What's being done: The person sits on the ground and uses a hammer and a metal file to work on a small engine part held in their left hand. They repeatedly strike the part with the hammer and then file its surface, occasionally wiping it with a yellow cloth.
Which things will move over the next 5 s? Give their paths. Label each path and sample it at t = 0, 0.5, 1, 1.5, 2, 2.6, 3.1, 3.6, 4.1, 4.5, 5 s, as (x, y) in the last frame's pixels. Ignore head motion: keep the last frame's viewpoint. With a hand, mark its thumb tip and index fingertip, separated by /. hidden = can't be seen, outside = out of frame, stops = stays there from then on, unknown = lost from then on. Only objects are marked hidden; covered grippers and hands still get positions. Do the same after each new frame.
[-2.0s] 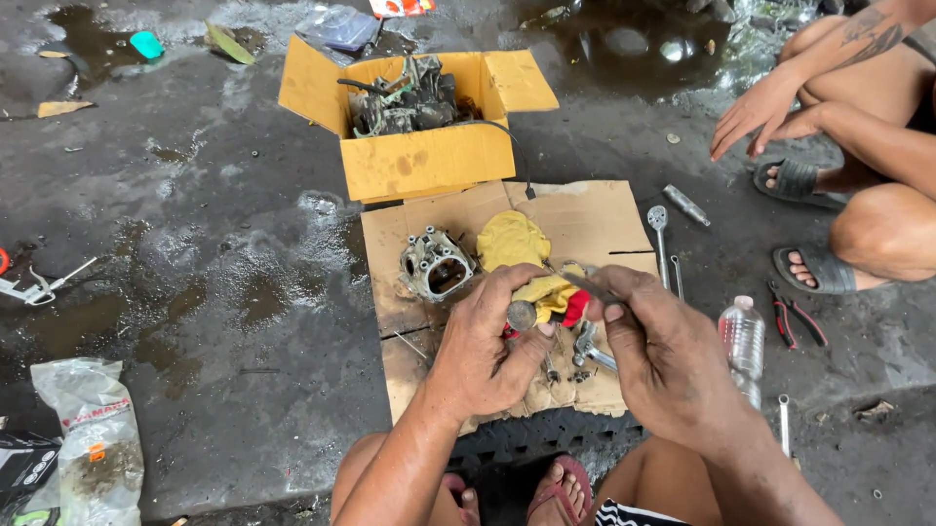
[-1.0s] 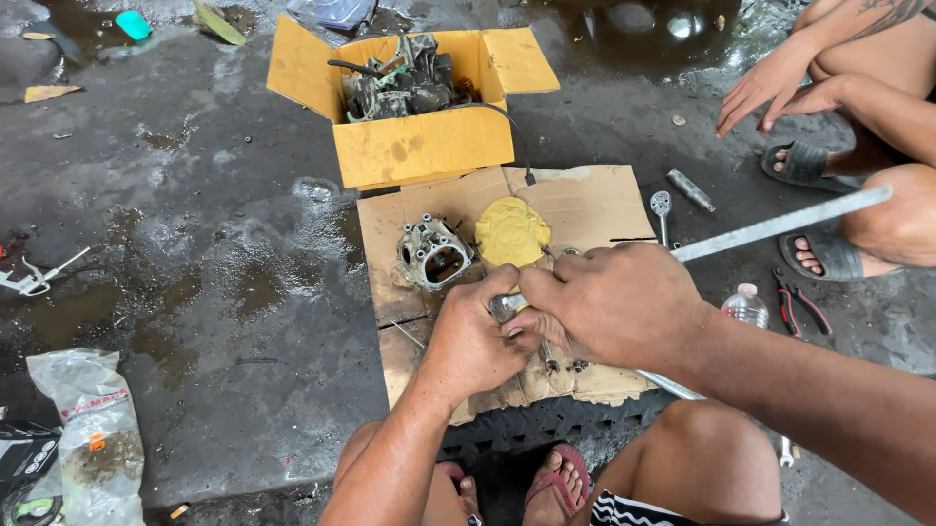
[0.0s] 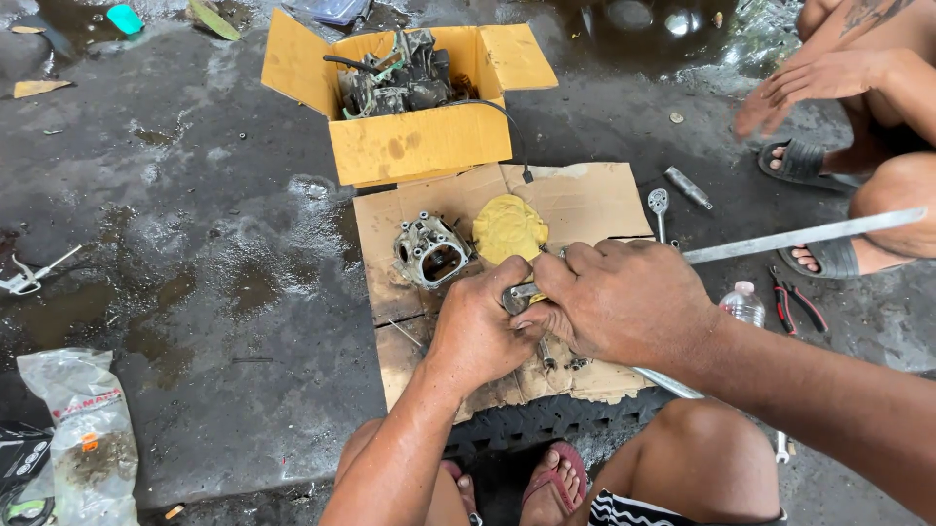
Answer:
long flat metal blade (file): (720, 253) (715, 245) (715, 240) (730, 256) (719, 254) (589, 277) (692, 350) (649, 339) (704, 346) (679, 303) (727, 230)
small round-headed engine valve: (515, 300) (508, 298) (508, 298) (506, 291) (496, 289) (491, 289) (497, 289) (503, 261) (515, 264) (498, 277) (522, 284)
yellow and red cloth: (535, 297) (533, 295) (530, 294) (527, 292) (508, 270) (512, 246) (510, 243) (520, 229) (542, 238) (516, 248) (541, 284)
left hand: (536, 305)/(520, 295) (530, 301)/(509, 299) (545, 298)/(515, 293) (544, 294)/(512, 290) (537, 290)/(508, 276) (519, 271)/(511, 239) (507, 271)/(495, 222) (505, 270)/(492, 205) (519, 273)/(526, 229) (519, 281)/(512, 238) (524, 316)/(543, 272)
right hand: (525, 310)/(561, 280) (522, 308)/(559, 282) (521, 309)/(559, 287) (511, 308)/(551, 278) (508, 303)/(548, 275) (598, 310)/(585, 269) (562, 340)/(535, 292) (563, 304)/(547, 270) (542, 290)/(560, 258) (509, 291)/(513, 236) (526, 307)/(563, 265)

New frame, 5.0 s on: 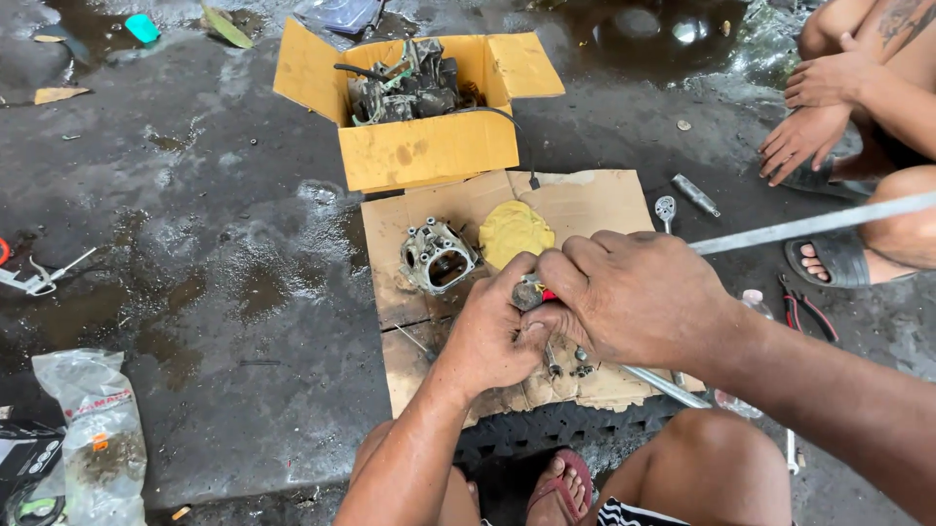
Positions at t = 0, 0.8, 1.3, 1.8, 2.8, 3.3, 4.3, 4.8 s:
long flat metal blade (file): (731, 243) (756, 246) (754, 257) (740, 255) (721, 368) (705, 353) (688, 353) (669, 382)
small round-headed engine valve: (526, 294) (529, 304) (527, 304) (533, 308) (514, 298) (522, 302) (515, 305) (513, 307)
yellow and red cloth: (546, 294) hidden hidden hidden (533, 255) (541, 262) (535, 261) (530, 259)
left hand: (529, 326)/(548, 282) (528, 334)/(552, 301) (529, 330)/(552, 303) (544, 329)/(562, 304) (538, 287)/(526, 268) (542, 309)/(527, 288) (537, 317)/(532, 284) (539, 317)/(523, 279)
right hand: (530, 317)/(567, 275) (543, 320)/(563, 286) (532, 324)/(560, 287) (542, 328)/(561, 294) (584, 316)/(570, 297) (549, 319)/(574, 346) (537, 326)/(552, 344) (540, 328)/(546, 347)

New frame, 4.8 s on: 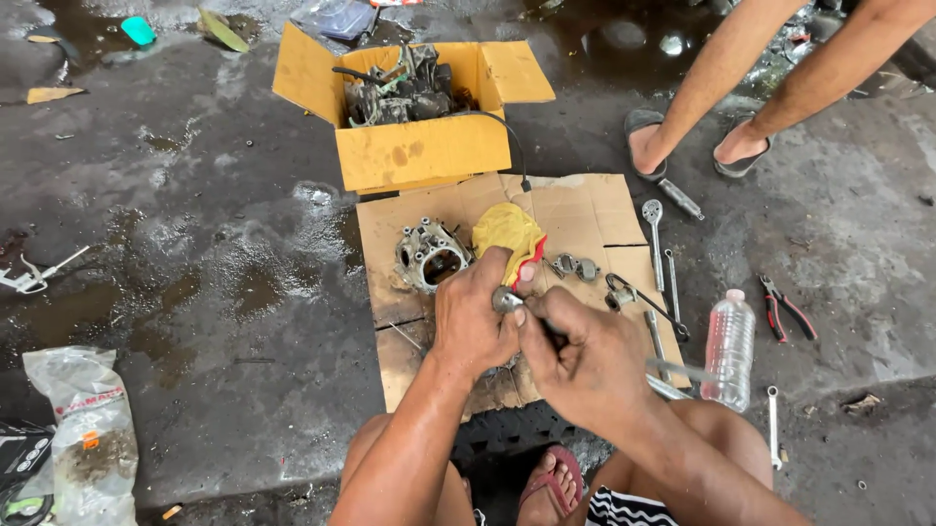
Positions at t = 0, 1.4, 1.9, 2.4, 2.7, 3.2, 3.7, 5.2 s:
long flat metal blade (file): (651, 364) (604, 335) (658, 334) (653, 357) (663, 335) (665, 348) (666, 370) (588, 324)
small round-headed engine valve: (505, 300) (488, 298) (498, 307) (500, 310) (504, 315) (496, 306) (497, 286) (424, 310)
yellow and red cloth: (521, 253) (505, 250) (511, 253) (518, 260) (522, 264) (512, 253) (508, 242) (426, 271)
left hand: (529, 308)/(514, 273) (510, 274)/(495, 253) (517, 321)/(504, 271) (515, 326)/(508, 271) (529, 329)/(515, 274) (522, 315)/(502, 252) (504, 282)/(489, 227) (428, 293)/(458, 279)
right hand: (530, 315)/(535, 334) (528, 322)/(528, 310) (511, 320)/(525, 337) (515, 316)/(524, 336) (524, 321)/(533, 339) (524, 337)/(524, 319) (529, 316)/(518, 297) (465, 302)/(442, 285)

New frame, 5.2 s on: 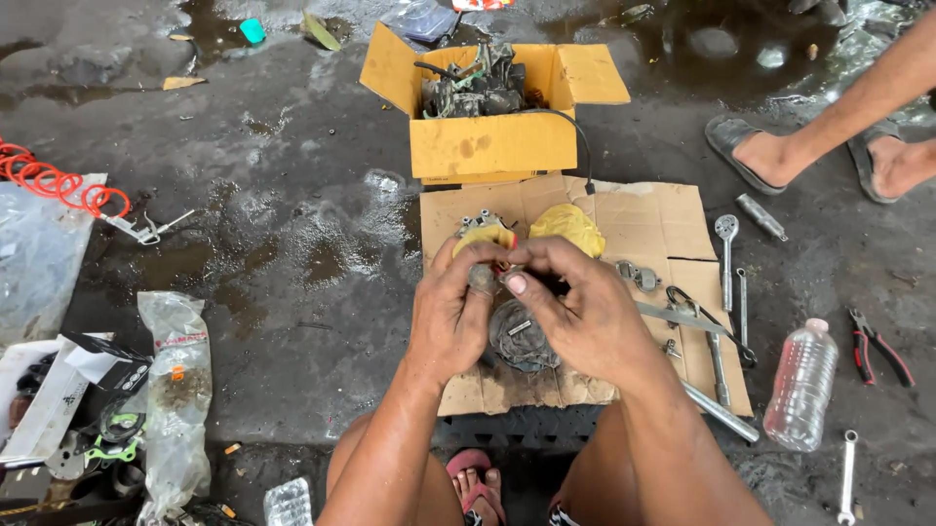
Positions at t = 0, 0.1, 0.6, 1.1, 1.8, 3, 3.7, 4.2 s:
long flat metal blade (file): (643, 310) (638, 316) (620, 339) (617, 330) (582, 324) hidden (524, 305) hidden
small round-headed engine valve: (481, 278) (484, 283) (465, 313) (480, 317) (497, 321) (509, 320) (502, 315) (500, 319)
yellow and red cloth: (487, 241) (484, 243) (484, 279) hidden hidden hidden hidden hidden
left hand: (487, 262)/(516, 253) (491, 276)/(509, 260) (477, 283)/(473, 290) (502, 289)/(487, 290) (524, 301)/(498, 302) (523, 290)/(514, 286) (512, 297)/(501, 281) (518, 290)/(502, 287)
right hand: (521, 276)/(500, 257) (509, 286)/(496, 269) (485, 332)/(461, 301) (488, 323)/(472, 307) (506, 325)/(497, 316) (513, 329)/(497, 309) (511, 313)/(494, 300) (507, 326)/(492, 304)

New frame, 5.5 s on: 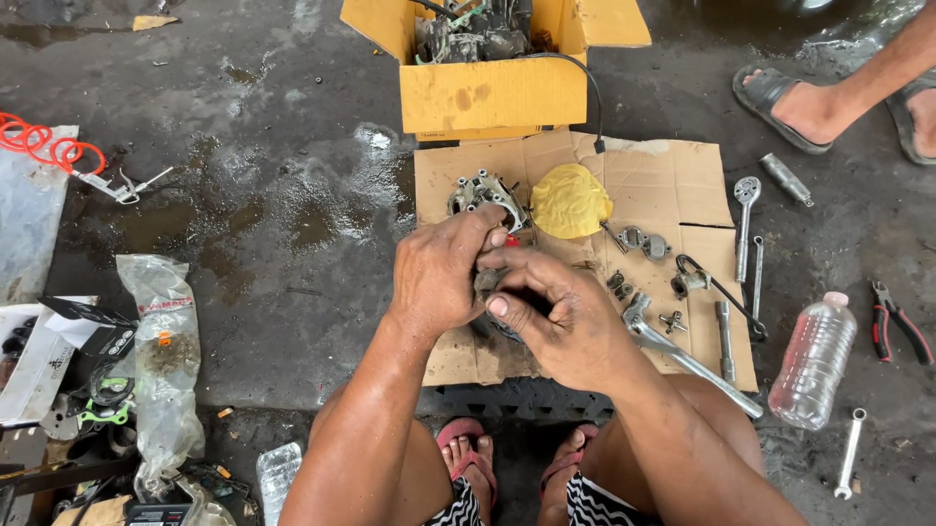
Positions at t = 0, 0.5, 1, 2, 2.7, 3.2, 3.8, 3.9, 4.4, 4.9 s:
long flat metal blade (file): hidden (500, 281) hidden hidden (549, 224) (579, 281) (591, 259) (608, 255) (671, 289) (671, 331)
small round-headed engine valve: (487, 282) (483, 285) (478, 287) (484, 271) (468, 252) (478, 259) (547, 248) (546, 233) (554, 234) (550, 273)
yellow and red cloth: (510, 241) (504, 238) (505, 242) (510, 239) (505, 245) (511, 247) (550, 289) (552, 291) (573, 269) (577, 290)
left hand: (505, 248)/(503, 219) (499, 243)/(504, 207) (502, 254)/(499, 216) (509, 252)/(502, 212) (483, 214)/(499, 224) (492, 221)/(500, 231) (545, 272)/(556, 253) (545, 248)/(567, 244) (574, 258)/(566, 259) (553, 283)/(566, 267)
right hand: (495, 294)/(484, 260) (486, 294)/(479, 275) (483, 294)/(478, 271) (492, 277)/(486, 266) (557, 247)/(542, 226) (539, 275)/(523, 262) (547, 254)/(552, 231) (571, 252)/(585, 227) (682, 312)/(664, 289) (616, 319)/(612, 319)

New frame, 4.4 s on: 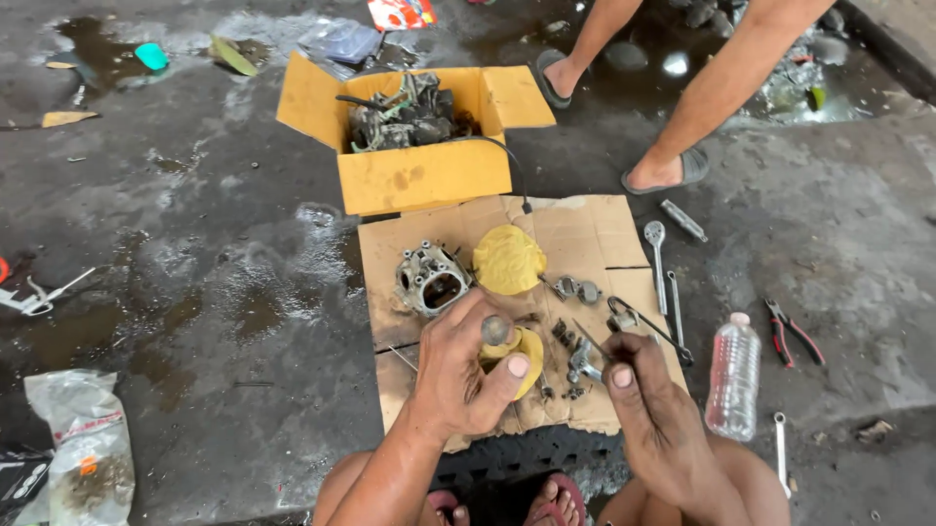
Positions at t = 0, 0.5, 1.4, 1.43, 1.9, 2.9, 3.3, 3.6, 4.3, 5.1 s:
long flat metal blade (file): (603, 351) (606, 396) (617, 404) (621, 402) (630, 403) (625, 402) (620, 402) (618, 399) (631, 409) (649, 421)
small round-headed engine valve: (496, 330) (498, 362) (524, 377) (525, 373) (501, 343) (515, 360) (510, 357) (502, 353) (510, 354) (518, 352)
yellow and red cloth: (516, 359) (523, 375) (526, 437) (526, 433) (510, 396) (513, 425) (511, 421) (509, 414) (517, 416) (525, 414)
left hand: (515, 354)/(509, 347) (501, 375)/(511, 352) (544, 397)/(558, 376) (544, 394)/(558, 372) (513, 356)/(516, 331) (528, 387)/(525, 363) (526, 383)/(518, 363) (523, 378)/(518, 353) (529, 378)/(520, 358) (533, 381)/(529, 358)
right hand: (614, 372)/(597, 350) (560, 393)/(557, 391) (562, 384)/(558, 376) (561, 380)/(556, 376) (592, 386)/(589, 366) (565, 387)/(542, 357) (566, 387)/(548, 358) (570, 392)/(548, 356) (569, 395)/(554, 359) (588, 402)/(573, 371)

